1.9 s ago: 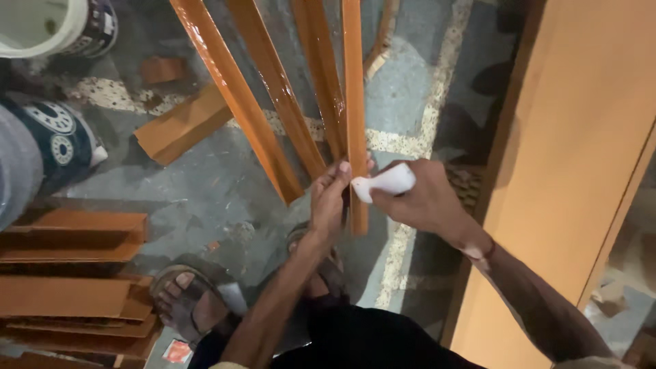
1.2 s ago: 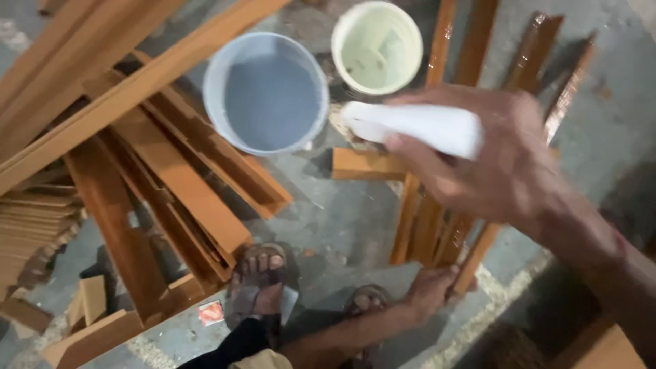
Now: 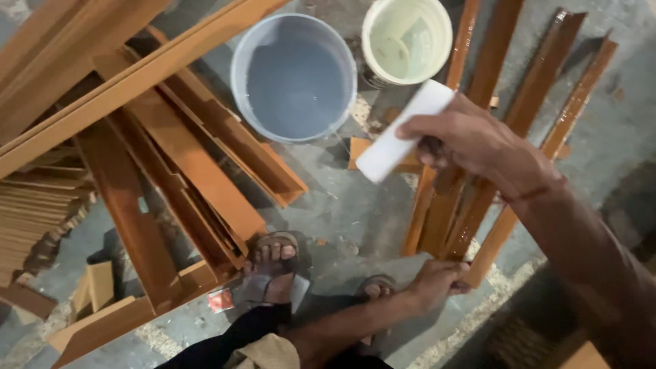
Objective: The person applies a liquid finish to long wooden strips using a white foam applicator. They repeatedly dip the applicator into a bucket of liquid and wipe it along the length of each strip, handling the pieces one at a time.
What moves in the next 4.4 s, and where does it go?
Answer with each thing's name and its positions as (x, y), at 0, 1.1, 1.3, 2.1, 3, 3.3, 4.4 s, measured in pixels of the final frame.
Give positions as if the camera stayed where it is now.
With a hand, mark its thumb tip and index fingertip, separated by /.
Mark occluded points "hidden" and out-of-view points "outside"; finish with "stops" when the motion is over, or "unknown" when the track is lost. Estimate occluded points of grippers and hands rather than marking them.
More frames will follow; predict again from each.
white foam applicator: (404, 131) (575, 276) (604, 232) (585, 261) (636, 281) (566, 264) (586, 310)
long orange-brown angled strip: (542, 159) (540, 239) (537, 243) (547, 230) (543, 230) (533, 229) (535, 232)
left hand: (464, 266)/(471, 269) (495, 294)/(497, 291) (493, 294)/(496, 292) (504, 271)/(505, 273) (497, 265)/(501, 270) (489, 262)/(494, 264) (492, 267)/(498, 264)
right hand: (407, 130)/(404, 137) (567, 265)/(579, 268) (594, 229)/(608, 232) (579, 257)/(588, 256) (618, 274)/(619, 274) (556, 265)/(562, 268) (575, 304)/(572, 296)

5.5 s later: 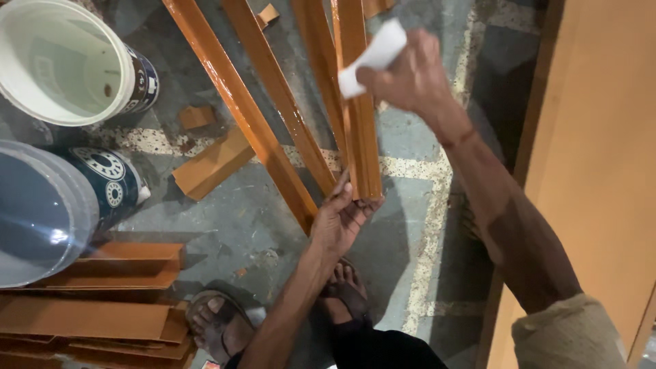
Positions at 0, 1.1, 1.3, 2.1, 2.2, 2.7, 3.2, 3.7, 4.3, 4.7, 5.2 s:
white foam applicator: (374, 57) (369, 33) (380, 117) (385, 77) (389, 113) (395, 77) (389, 189) (369, 135) (370, 129) (396, 142) (384, 175)
long orange-brown angled strip: (357, 97) (359, 94) (359, 91) (359, 102) (359, 97) (359, 105) (347, 99) stops
left hand: (349, 183)/(357, 162) (352, 188)/(358, 167) (354, 192)/(357, 168) (350, 191)/(363, 183) (350, 190)/(363, 180) (349, 188)/(363, 177) (345, 183)/(353, 174) (343, 187)/(355, 177) (340, 184)/(353, 172) stops
right hand: (369, 69)/(379, 51) (364, 47)/(371, 33) (373, 123)/(378, 113) (383, 93)/(387, 80) (384, 122)/(389, 112) (381, 90)/(388, 82) (386, 197)/(383, 182) (363, 154)/(354, 140) (364, 147)/(358, 130) (380, 159)/(373, 141) (377, 191)/(371, 170)

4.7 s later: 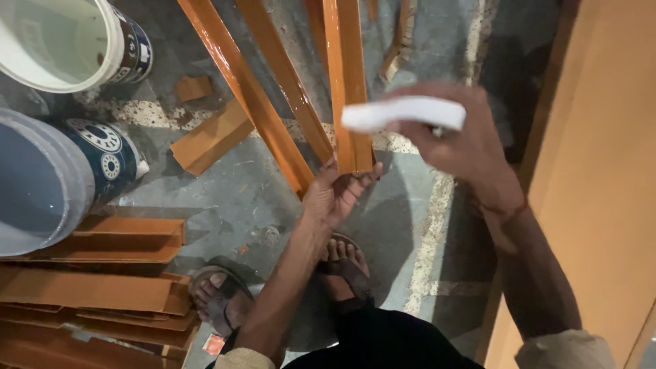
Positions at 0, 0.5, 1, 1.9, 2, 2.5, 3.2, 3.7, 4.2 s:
white foam applicator: (403, 112) (390, 147) (386, 114) (381, 168) (392, 171) (383, 174) (410, 175) (415, 180) (477, 143)
long orange-brown angled strip: (348, 77) (348, 72) (349, 80) (348, 79) (350, 84) (351, 83) (357, 85) (364, 80) (357, 35)
right hand: (385, 130)/(379, 111) (382, 164)/(376, 142) (369, 122)/(376, 111) (373, 176)/(370, 159) (380, 177)/(382, 158) (375, 178)/(374, 162) (392, 177)/(396, 158) (402, 183)/(407, 164) (450, 154)/(462, 131)

